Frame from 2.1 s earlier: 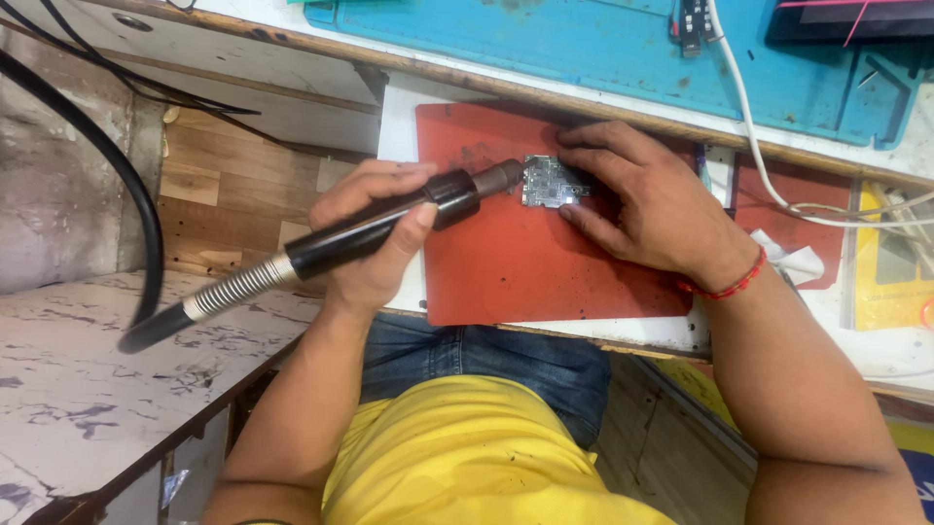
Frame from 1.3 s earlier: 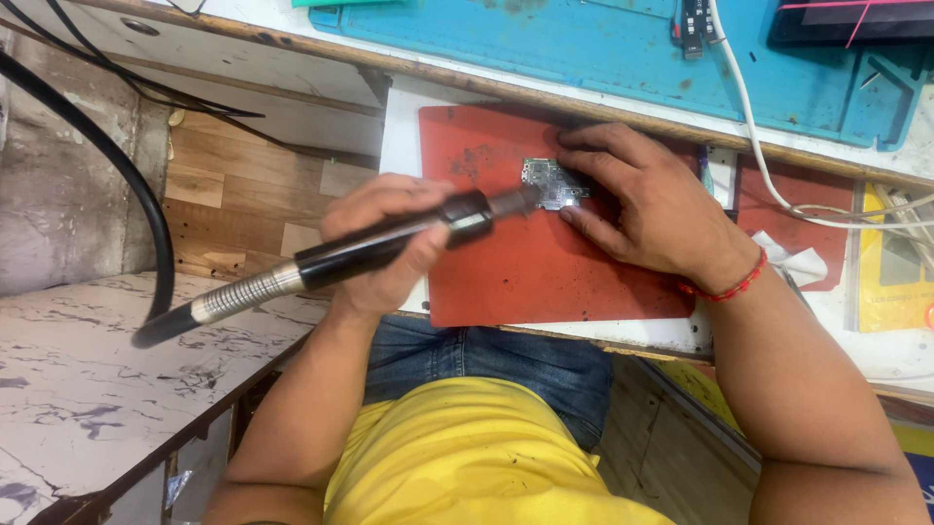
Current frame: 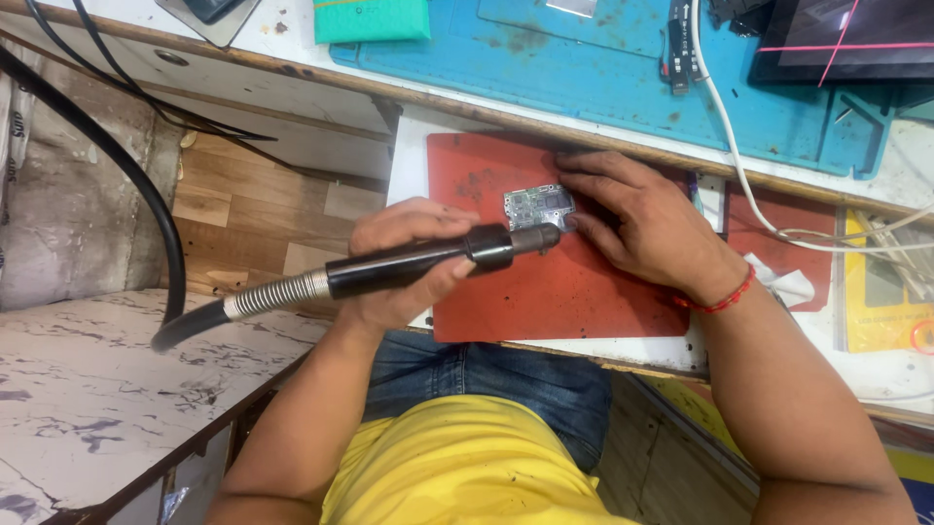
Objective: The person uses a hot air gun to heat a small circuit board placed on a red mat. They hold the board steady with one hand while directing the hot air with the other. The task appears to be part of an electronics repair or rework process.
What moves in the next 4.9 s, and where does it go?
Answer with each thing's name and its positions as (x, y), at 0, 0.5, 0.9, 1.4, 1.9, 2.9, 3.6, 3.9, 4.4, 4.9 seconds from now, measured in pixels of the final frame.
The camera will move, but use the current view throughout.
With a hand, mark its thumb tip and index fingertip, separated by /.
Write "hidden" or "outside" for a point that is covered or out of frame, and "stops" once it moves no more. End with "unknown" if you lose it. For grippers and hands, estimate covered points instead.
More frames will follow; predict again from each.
black hot air gun: (391, 268) (392, 271) (386, 261) (385, 267) (374, 262) (371, 293) (369, 283) (380, 285) (375, 286) (385, 293)
left hand: (465, 259)/(460, 224) (467, 256)/(462, 222) (458, 247)/(453, 217) (455, 250)/(450, 220) (445, 245)/(442, 218) (439, 267)/(427, 238) (446, 260)/(433, 231) (457, 260)/(442, 225) (451, 254)/(437, 226) (464, 275)/(449, 240)

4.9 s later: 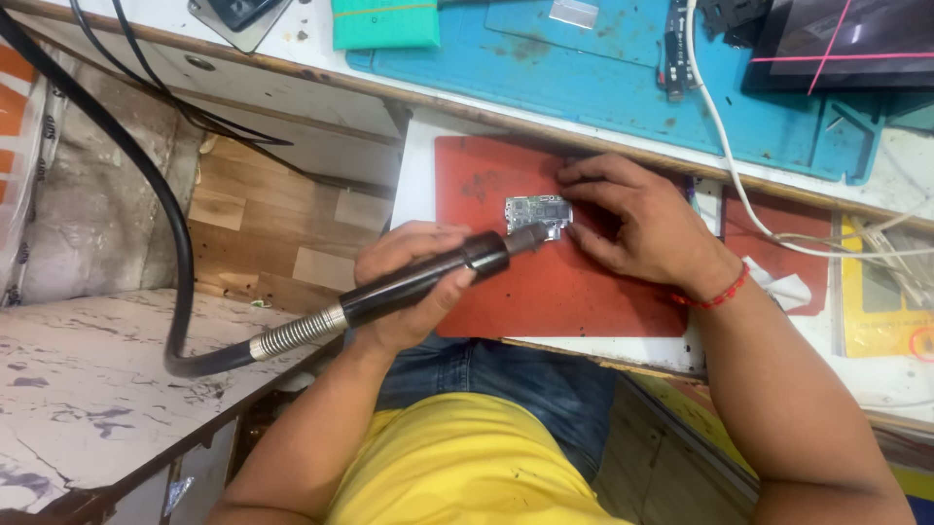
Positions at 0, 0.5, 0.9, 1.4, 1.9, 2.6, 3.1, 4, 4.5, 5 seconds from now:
left hand: (469, 275)/(456, 241) (465, 280)/(455, 250) (468, 281)/(455, 256) (472, 284)/(461, 257) (473, 282)/(461, 258) (471, 278)/(459, 255) (477, 282)/(467, 258) (462, 267)/(450, 239) (456, 275)/(445, 243) (454, 266)/(442, 238)

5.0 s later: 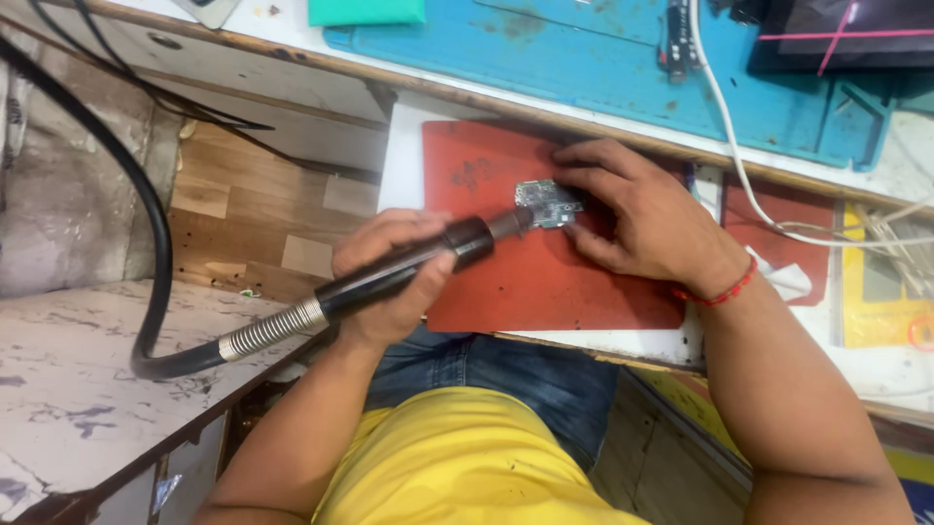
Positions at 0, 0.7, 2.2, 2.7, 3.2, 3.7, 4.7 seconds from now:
black hot air gun: (376, 279) (360, 264) (372, 274) (365, 265) (368, 271) (371, 278) (355, 264)
small circuit board: (549, 203) (546, 197) (530, 197) (527, 206) (526, 187) (524, 189) (525, 206)
right hand: (576, 226)/(558, 169) (575, 224)/(556, 165) (570, 208)/(551, 166) (564, 211)/(551, 171) (567, 203)/(558, 165) (566, 201)/(556, 165) (564, 216)/(550, 175)

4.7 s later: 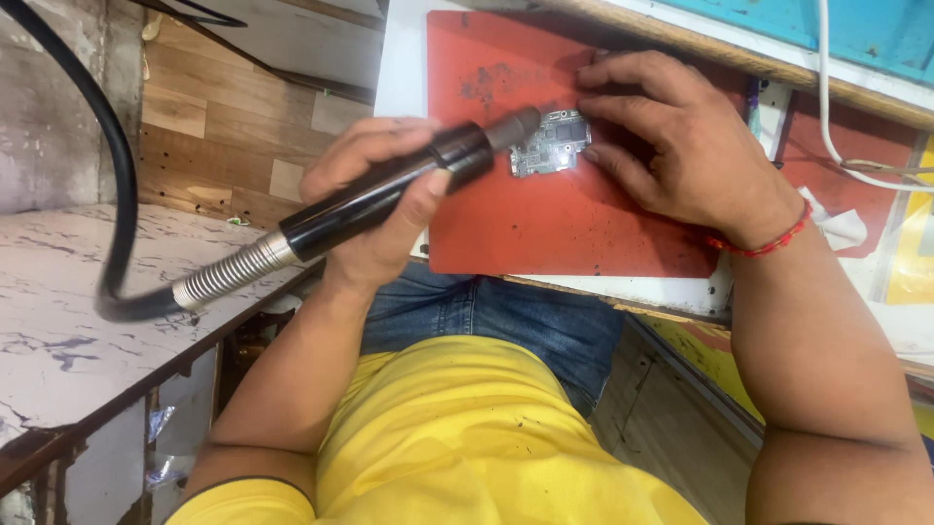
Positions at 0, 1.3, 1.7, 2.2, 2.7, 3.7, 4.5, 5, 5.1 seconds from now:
black hot air gun: (353, 209) (354, 215) (365, 225) (367, 230) (367, 219) (364, 210) (377, 229) (371, 224) (362, 215)
small circuit board: (549, 143) (578, 120) (577, 119) (570, 133) (559, 132) (555, 126) (547, 129) (546, 131) (549, 140)
right hand: (593, 155)/(581, 105) (600, 156)/(600, 89) (597, 158)/(587, 82) (597, 169)/(580, 100) (593, 167)/(581, 95) (598, 135)/(592, 90) (598, 142)/(587, 96) stops

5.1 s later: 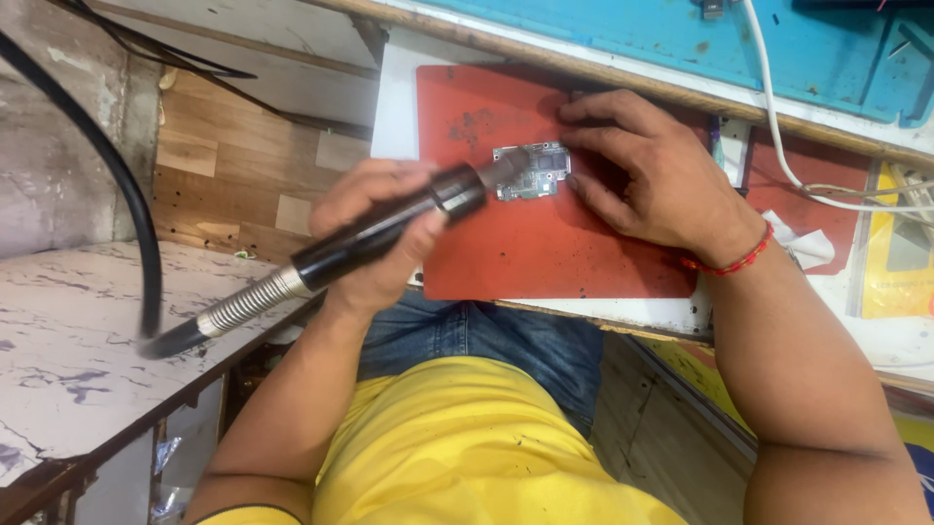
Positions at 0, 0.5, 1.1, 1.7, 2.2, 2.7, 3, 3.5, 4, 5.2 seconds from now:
black hot air gun: (358, 244) (361, 256) (336, 233) (363, 248) (368, 259) (367, 254) (356, 241) (361, 246) (369, 255) (350, 249)
small circuit board: (533, 171) (537, 159) (547, 164) (545, 158) (539, 168) (537, 167) (540, 171) (538, 169) (532, 165) (548, 158)
left hand: (447, 216)/(427, 186) (440, 227)/(422, 193) (419, 206)/(404, 175) (439, 222)/(426, 190) (449, 234)/(436, 197) (451, 232)/(438, 195) (443, 220)/(429, 187) (445, 219)/(430, 186) (448, 232)/(436, 198) (427, 215)/(413, 187)

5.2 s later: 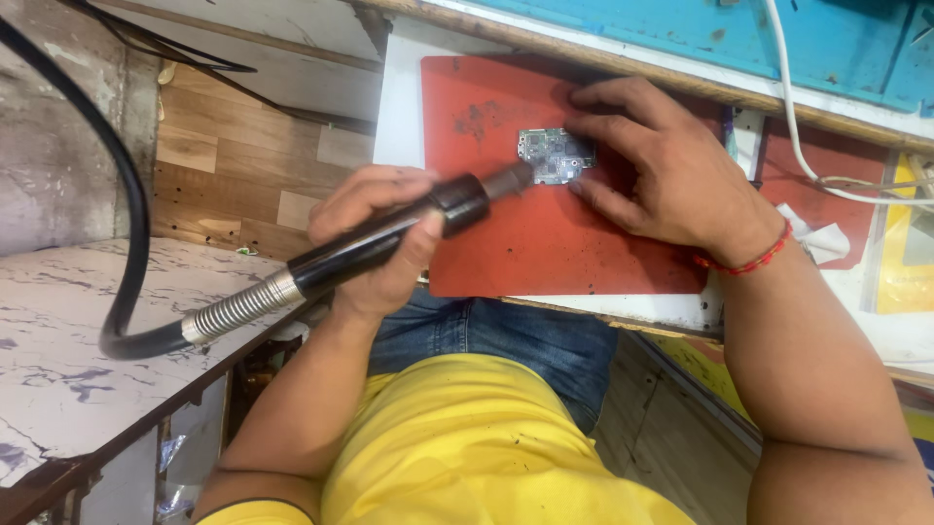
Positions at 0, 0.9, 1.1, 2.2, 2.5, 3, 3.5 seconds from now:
black hot air gun: (356, 249) (368, 258) (365, 251) (330, 250) (320, 285) (333, 270) (334, 256)
small circuit board: (556, 155) (543, 162) (538, 160) (550, 167) (551, 172) stops
left hand: (433, 215)/(419, 187) (448, 226)/(427, 186) (446, 225)/(428, 186) (404, 226)/(389, 192) (400, 252)/(388, 219) (440, 250)/(425, 205) (446, 244)/(429, 214)
right hand: (585, 185)/(573, 123) (582, 190)/(566, 127) (582, 184)/(568, 126) (581, 198)/(570, 128) (574, 200)/(566, 134) (577, 200)/(565, 137) (583, 201)/(562, 140)

